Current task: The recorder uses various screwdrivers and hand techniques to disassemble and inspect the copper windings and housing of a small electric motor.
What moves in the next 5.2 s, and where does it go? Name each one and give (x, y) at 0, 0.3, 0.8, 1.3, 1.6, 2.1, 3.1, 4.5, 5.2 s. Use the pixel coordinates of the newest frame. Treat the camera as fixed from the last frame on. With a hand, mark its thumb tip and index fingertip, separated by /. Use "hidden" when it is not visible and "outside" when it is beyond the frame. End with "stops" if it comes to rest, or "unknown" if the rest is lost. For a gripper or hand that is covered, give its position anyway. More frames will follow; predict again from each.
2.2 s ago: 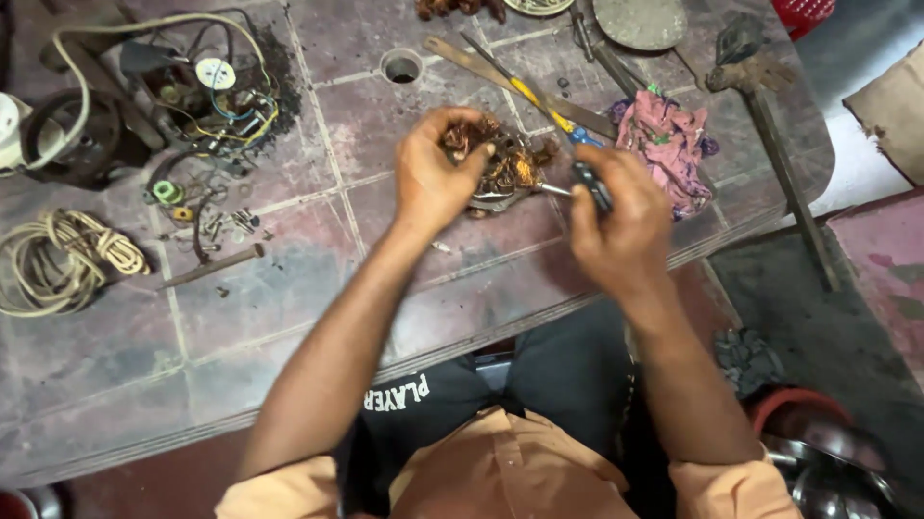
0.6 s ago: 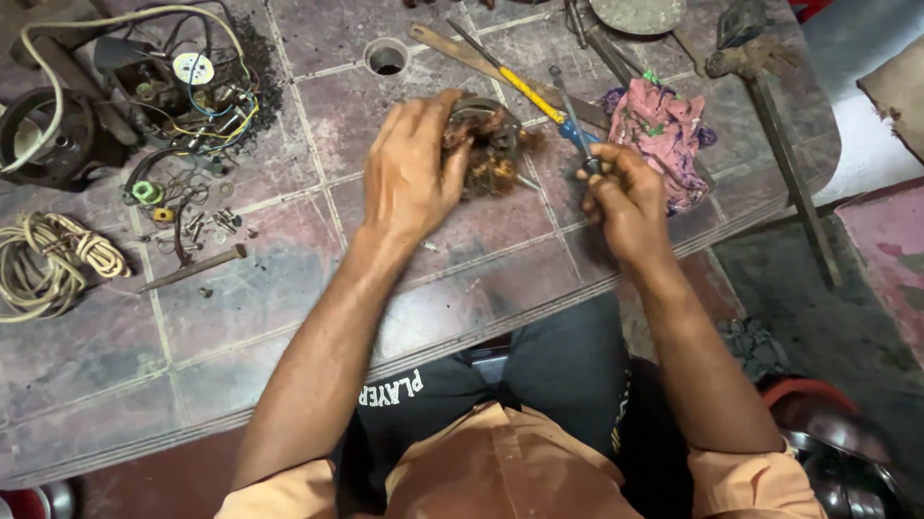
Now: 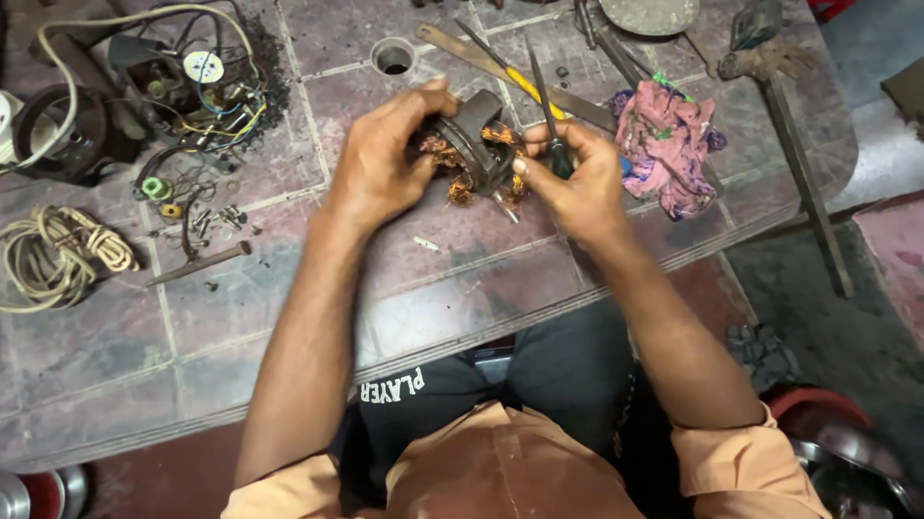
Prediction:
small electric motor with copper windings: (471, 146) (485, 144) (472, 143) (470, 146) (468, 153) (473, 151) (478, 148) (478, 148) (437, 139)
black-handled flat screwdriver: (549, 118) (535, 144) (559, 125) (529, 152) (550, 166) stops
left hand: (432, 145)/(445, 103) (504, 201)/(470, 95) (485, 185)/(453, 69) (482, 175)/(442, 70) (473, 129)/(444, 130) (469, 125)/(442, 154) (458, 110)/(444, 135) (505, 208)/(475, 94) (448, 186)/(433, 94)
right hand: (518, 165)/(528, 141) (504, 193)/(529, 185) (564, 161)/(573, 131) (562, 177)/(547, 133) (522, 165)/(547, 107) (446, 188)/(466, 63) (462, 186)/(497, 57) (509, 178)/(510, 132) (523, 161)/(524, 139)

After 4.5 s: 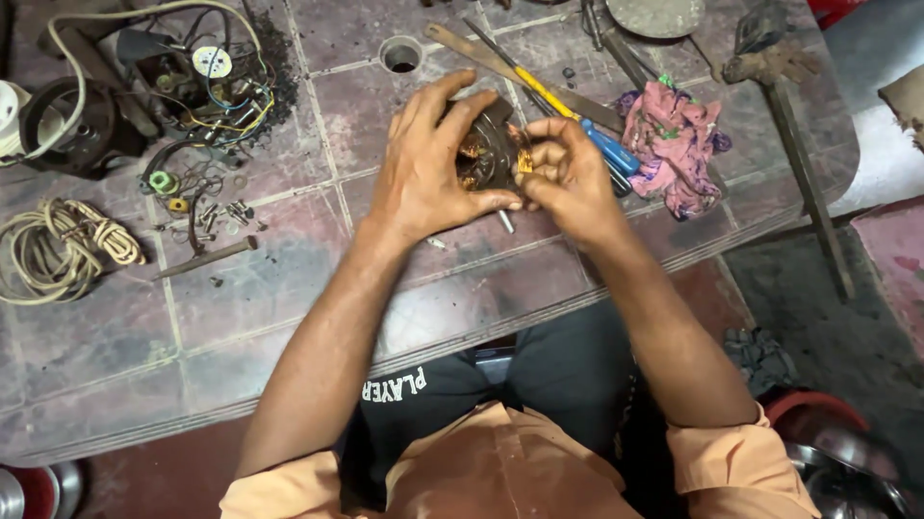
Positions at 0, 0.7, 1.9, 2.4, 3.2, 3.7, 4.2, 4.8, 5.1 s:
small electric motor with copper windings: (489, 148) (450, 138) (457, 155) (465, 149) (440, 134) (434, 138) (442, 135) (438, 139) (433, 147)
left hand: (515, 208)/(489, 94) (459, 185)/(447, 93) (451, 204)/(459, 106) (476, 210)/(460, 78) (449, 178)/(444, 76) (449, 223)/(441, 215) (474, 216)/(468, 209) (466, 205)/(460, 198) (481, 204)/(475, 205)
right hand: (518, 179)/(520, 134) (534, 162)/(536, 140) (540, 125)/(540, 124) (529, 179)/(514, 170) (501, 179)/(487, 203) (507, 215)/(498, 197) (493, 212)/(493, 205) (507, 189)/(502, 176) (489, 212)/(483, 205)

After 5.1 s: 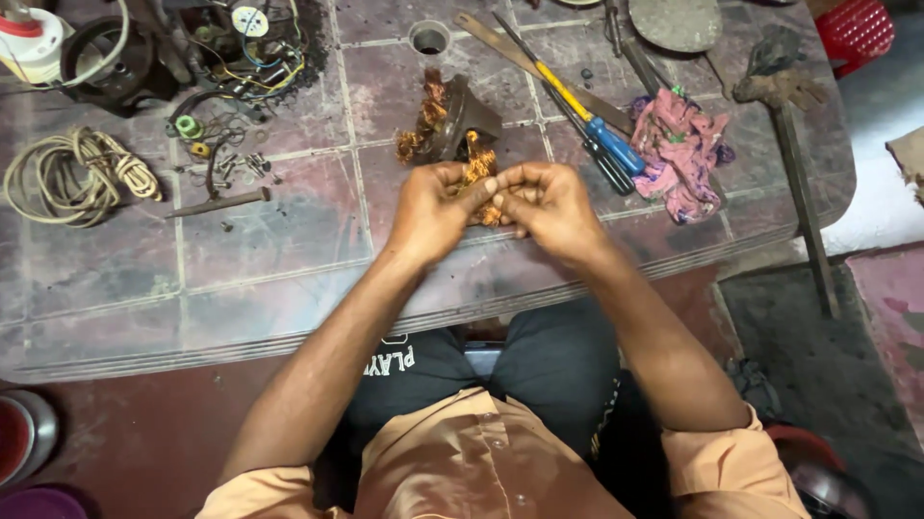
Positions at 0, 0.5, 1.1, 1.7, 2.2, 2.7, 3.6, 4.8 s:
small electric motor with copper windings: (456, 124) (459, 126) (463, 125) (468, 127) (463, 133) (473, 132) (486, 155) (487, 146)
left hand: (494, 184)/(488, 186) (483, 208)/(466, 202) (498, 212)/(499, 200) (499, 217)/(494, 207) (469, 219)/(457, 187) (441, 201)/(436, 182) (506, 243)/(507, 227) (508, 216)/(482, 199)
right hand: (500, 197)/(495, 189) (500, 210)/(500, 191) (518, 207)/(513, 190) (504, 217)/(507, 203) (540, 175)/(527, 161) (568, 126)/(571, 124) (520, 253)/(522, 244) (534, 189)/(546, 173)

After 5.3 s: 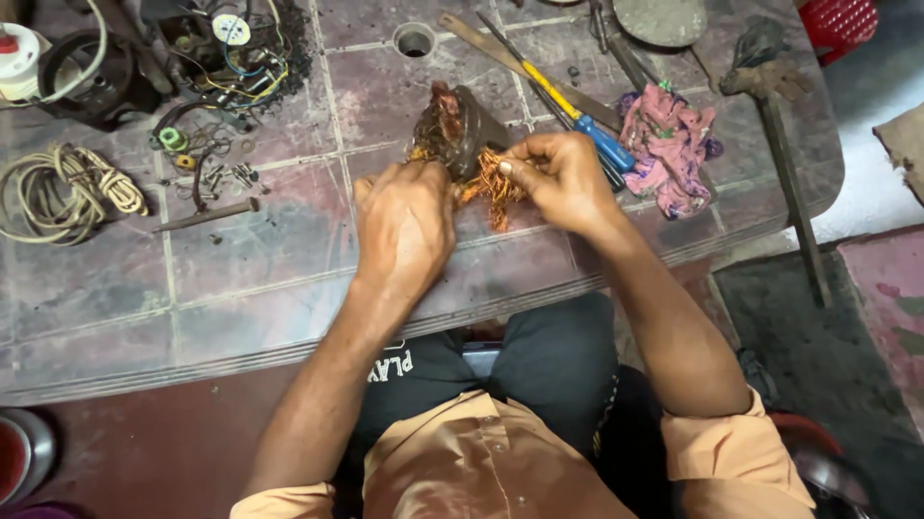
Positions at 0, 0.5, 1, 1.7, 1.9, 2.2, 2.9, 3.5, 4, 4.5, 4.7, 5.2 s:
small electric motor with copper windings: (459, 134) (420, 135) (422, 135) (434, 132) (439, 141) (433, 130) (434, 130) (474, 89) (474, 87) (475, 86) (475, 85) (464, 106)
left hand: (449, 188)/(441, 193) (408, 188)/(396, 188) (438, 199)/(427, 199) (411, 183)/(408, 192) (406, 184)/(403, 187) (432, 205)/(419, 204) (441, 173)/(436, 84) (468, 86)/(450, 23) (463, 57)/(460, 19) (458, 50)/(457, 19) (455, 53)/(462, 24) (442, 70)/(452, 43)
right hand: (504, 165)/(508, 165) (451, 170)/(462, 174) (453, 187)/(456, 170) (473, 179)/(461, 170) (467, 188)/(484, 179) (471, 191)/(496, 166) (464, 130)/(450, 142) (538, 76)/(523, 85) (493, 103)/(484, 116) (461, 118)/(455, 135) (455, 123)/(452, 141) (501, 188)/(493, 174)

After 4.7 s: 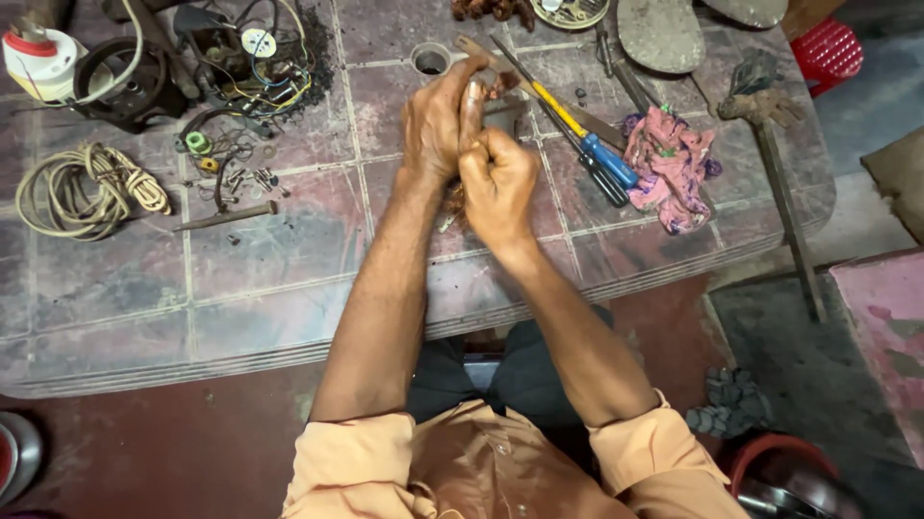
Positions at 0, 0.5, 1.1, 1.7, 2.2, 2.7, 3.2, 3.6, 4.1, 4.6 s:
small electric motor with copper windings: (494, 110) (481, 129) (491, 132) (495, 134) (498, 138) (493, 134) (491, 143) (478, 148) stops
black-handled flat screwdriver: (585, 157) (585, 157) (585, 157) (585, 157) (585, 157) (585, 157) (601, 181) (587, 167) (527, 134) (532, 125)
left hand: (478, 81)/(483, 56) (463, 96)/(472, 72) (488, 180)/(467, 75) (486, 140)/(479, 103) (479, 134)/(478, 120) (509, 181)/(443, 76) (511, 190)/(476, 96) (499, 202)/(459, 106) (491, 195)/(464, 107) (491, 196)/(467, 106)
right hand: (475, 143)/(471, 159) (517, 203)/(511, 190) (559, 154)/(571, 128) (511, 244)/(517, 215) (521, 230)/(528, 202) (635, 177)/(638, 166) (611, 211)/(622, 179) (614, 191)/(607, 161) (573, 154)/(552, 137) (585, 137)/(561, 125)

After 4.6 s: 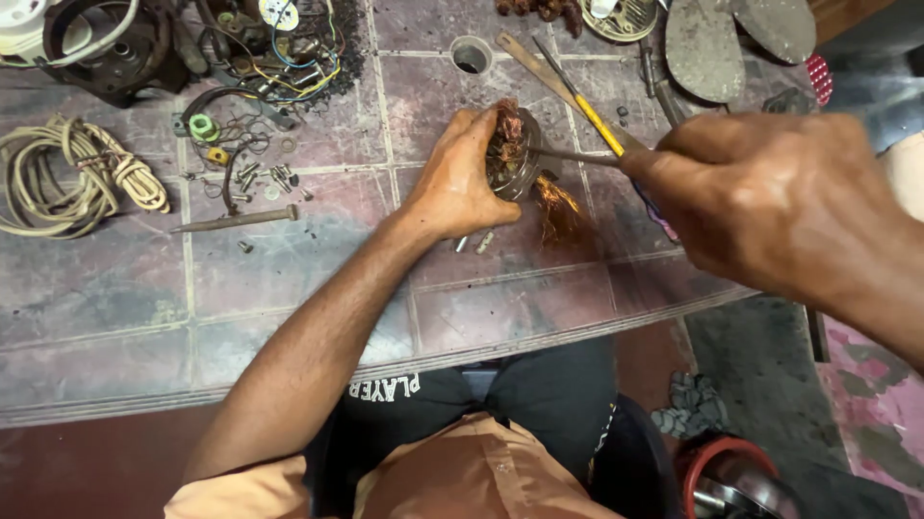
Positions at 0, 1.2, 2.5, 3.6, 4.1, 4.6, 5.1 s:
small electric motor with copper windings: (511, 153) (521, 164) (513, 167) (521, 194) (511, 187) (512, 182) (505, 183)
black-handled flat screwdriver: (621, 163) (551, 183) (579, 198) (593, 170) (590, 246) (547, 234) (569, 236)
left hand: (517, 206)/(503, 99) (539, 211)/(501, 111) (520, 216)/(510, 125) (544, 193)/(524, 125) (506, 177)/(491, 120) (509, 184)/(500, 132) (496, 178)/(482, 141)
right hand: (664, 178)/(636, 158) (551, 209)/(563, 189) (589, 220)/(589, 205) (601, 208)/(610, 178) (605, 285)/(608, 248) (556, 270)/(559, 238) (580, 265)/(589, 235)

